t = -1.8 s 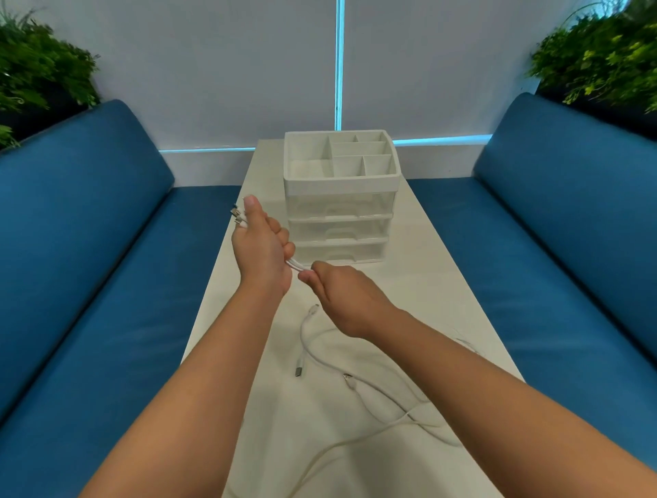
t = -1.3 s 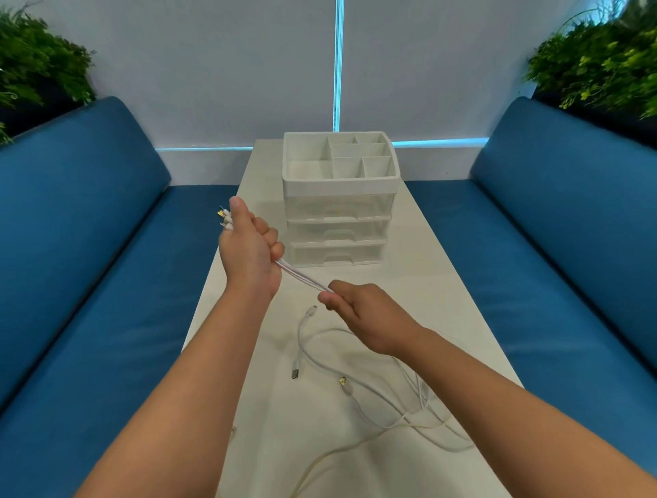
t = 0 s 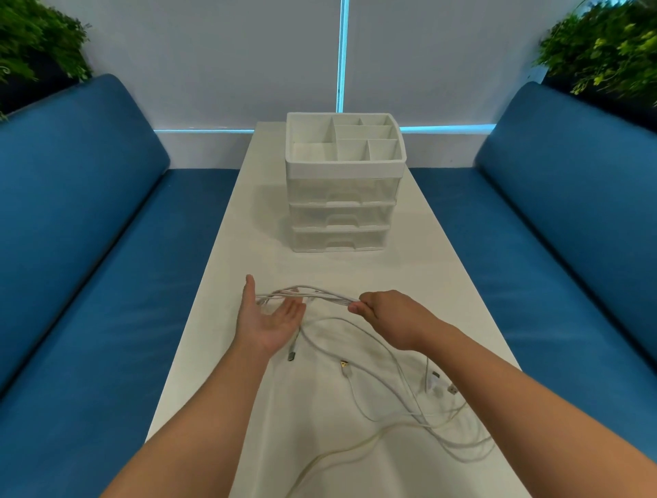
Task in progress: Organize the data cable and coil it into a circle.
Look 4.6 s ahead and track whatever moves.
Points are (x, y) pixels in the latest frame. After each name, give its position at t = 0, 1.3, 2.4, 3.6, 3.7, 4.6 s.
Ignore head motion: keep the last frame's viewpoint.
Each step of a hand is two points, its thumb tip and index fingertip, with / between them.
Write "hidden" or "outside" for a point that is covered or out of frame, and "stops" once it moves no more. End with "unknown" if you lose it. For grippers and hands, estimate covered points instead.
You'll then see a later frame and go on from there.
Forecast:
bundle of white data cables: (339, 300) (329, 309) (318, 281) (319, 272) (319, 270) (321, 266)
left hand: (259, 269)/(288, 291) (284, 246)/(299, 262) (225, 205)/(241, 217) (245, 190)/(263, 206) (244, 193)/(262, 208) (245, 178)/(260, 197)
right hand: (349, 301)/(372, 322) (328, 313)/(354, 336) (352, 305)/(384, 320) (348, 298)/(355, 316) (352, 286)/(356, 307) (344, 314)/(362, 335)

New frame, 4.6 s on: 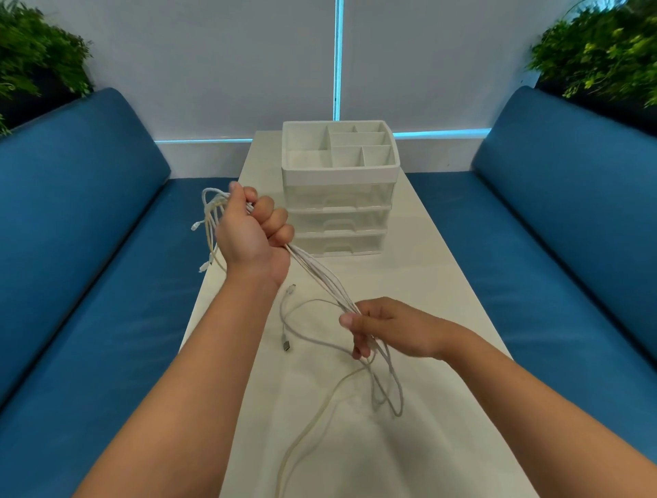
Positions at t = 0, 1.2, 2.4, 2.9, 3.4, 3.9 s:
bundle of white data cables: (316, 269) (286, 228) (268, 214) (273, 220) (283, 236) (280, 228)
left hand: (241, 186)/(255, 204) (179, 143)/(200, 156) (140, 113)/(163, 130) (149, 119)/(172, 134) (184, 139)/(205, 157) (194, 138)/(214, 157)
right hand: (340, 316)/(358, 336) (383, 286)/(397, 318) (377, 306)/(384, 333) (378, 304)/(393, 336) (372, 322)/(385, 342) (304, 242)/(279, 237)

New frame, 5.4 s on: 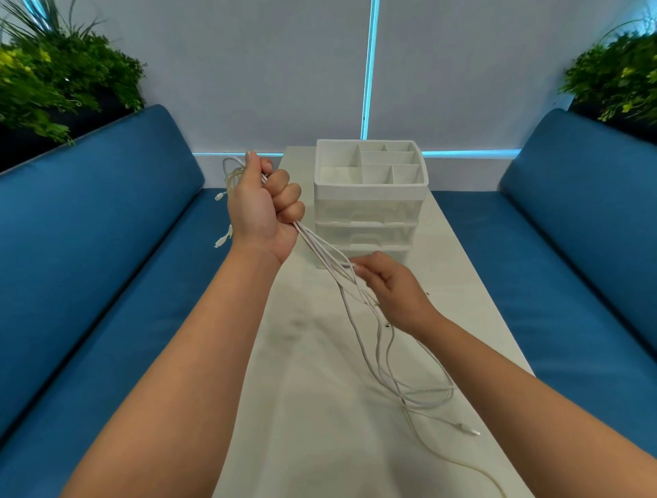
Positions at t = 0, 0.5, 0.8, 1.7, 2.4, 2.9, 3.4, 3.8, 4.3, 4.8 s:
bundle of white data cables: (323, 253) (321, 267) (325, 273) (325, 274) (329, 269) (321, 258) (325, 266) (326, 256) (338, 267) (345, 276)
left hand: (254, 156)/(268, 175) (253, 176)/(271, 193) (261, 180)/(279, 197) (256, 186)/(274, 201) (265, 175)/(280, 191) (248, 174)/(264, 191) (244, 194)/(261, 203) (245, 176)/(263, 189) (266, 181)/(283, 198) (283, 183)/(302, 203)
right hand: (356, 264)/(343, 264) (357, 277)/(358, 299) (379, 281)/(362, 277) (357, 282)/(392, 310) (329, 280)/(316, 298) (344, 293)/(351, 296) (359, 289)/(371, 302) (359, 291)/(375, 306) (373, 308)/(383, 322) (378, 324)/(387, 339)

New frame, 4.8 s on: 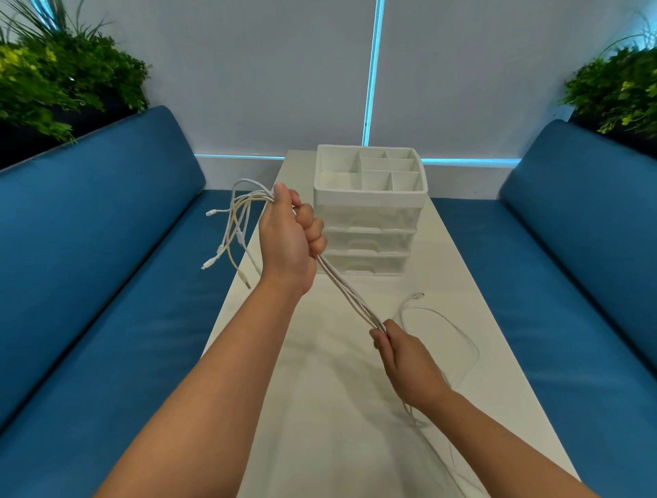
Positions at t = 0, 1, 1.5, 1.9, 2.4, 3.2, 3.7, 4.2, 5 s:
bundle of white data cables: (342, 282) (343, 288) (339, 276) (339, 279) (333, 288) (334, 295) (333, 290) (346, 300) (333, 282)
left hand: (282, 188)/(300, 208) (292, 188)/(309, 210) (299, 185)/(314, 207) (289, 192)/(307, 213) (283, 191)/(302, 213) (277, 199)/(296, 218) (258, 201)/(278, 218) (293, 203)/(310, 222) (277, 196)/(294, 215)
right hand: (373, 331)/(382, 346) (357, 352)/(354, 322) (339, 266)/(335, 295) (348, 300)/(357, 324) (346, 312)/(333, 333) (353, 329)/(355, 353) (375, 330)/(386, 356) (378, 377)/(374, 353) (348, 300)/(369, 329)

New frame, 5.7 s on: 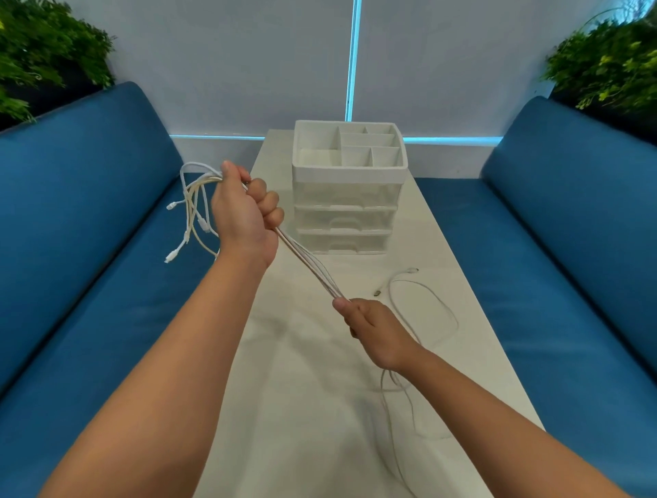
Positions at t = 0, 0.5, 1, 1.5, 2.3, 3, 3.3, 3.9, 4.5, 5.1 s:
bundle of white data cables: (310, 262) (308, 262) (319, 263) (334, 255) (331, 238) (301, 244) (298, 233) (287, 233) (308, 231) (308, 229)
left hand: (232, 166)/(250, 184) (221, 172)/(240, 187) (238, 210)/(256, 218) (294, 230)/(328, 270) (352, 238)/(379, 262) (259, 174)/(279, 198) (248, 161)/(270, 182) (235, 159)/(257, 182) (256, 148)/(280, 177) (265, 146)/(284, 172)
right hand: (333, 298)/(360, 323) (340, 304)/(368, 325) (371, 282)/(398, 310) (375, 258)/(403, 284) (362, 298)/(377, 325) (333, 284)/(350, 312) (341, 299)/(354, 321) (361, 299)/(369, 336) (373, 293)/(383, 319) (338, 279)/(321, 276)

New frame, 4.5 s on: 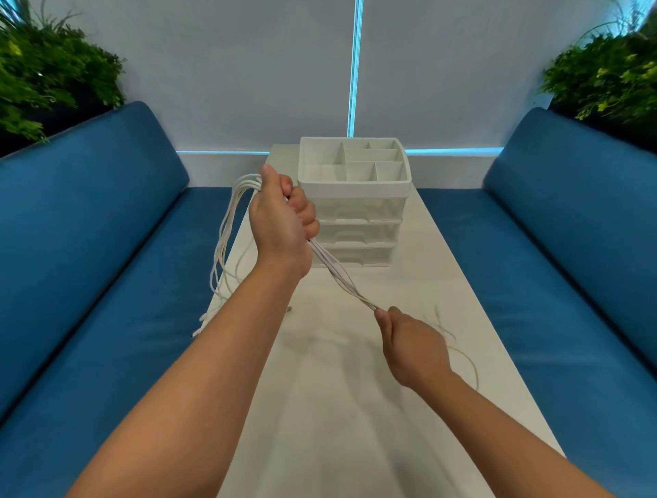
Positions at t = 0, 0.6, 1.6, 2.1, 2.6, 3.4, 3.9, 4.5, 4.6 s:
bundle of white data cables: (316, 247) (317, 246) (313, 242) (309, 240) (314, 250) (299, 214) (327, 215) (301, 211) (305, 217)
left hand: (265, 168)/(289, 196) (274, 166)/(293, 191) (266, 162)/(288, 186) (262, 162)/(283, 186) (272, 168)/(292, 200) (241, 129)/(264, 157) (285, 123)/(301, 154) (254, 125)/(273, 153) (257, 132)/(279, 161)
right hand: (381, 308)/(391, 333) (346, 294)/(329, 292) (375, 309)/(371, 309) (363, 319)/(357, 350) (379, 301)/(398, 331) (368, 315)/(380, 343) (315, 246)/(311, 249) (358, 289)/(378, 319) (355, 286)/(382, 313)

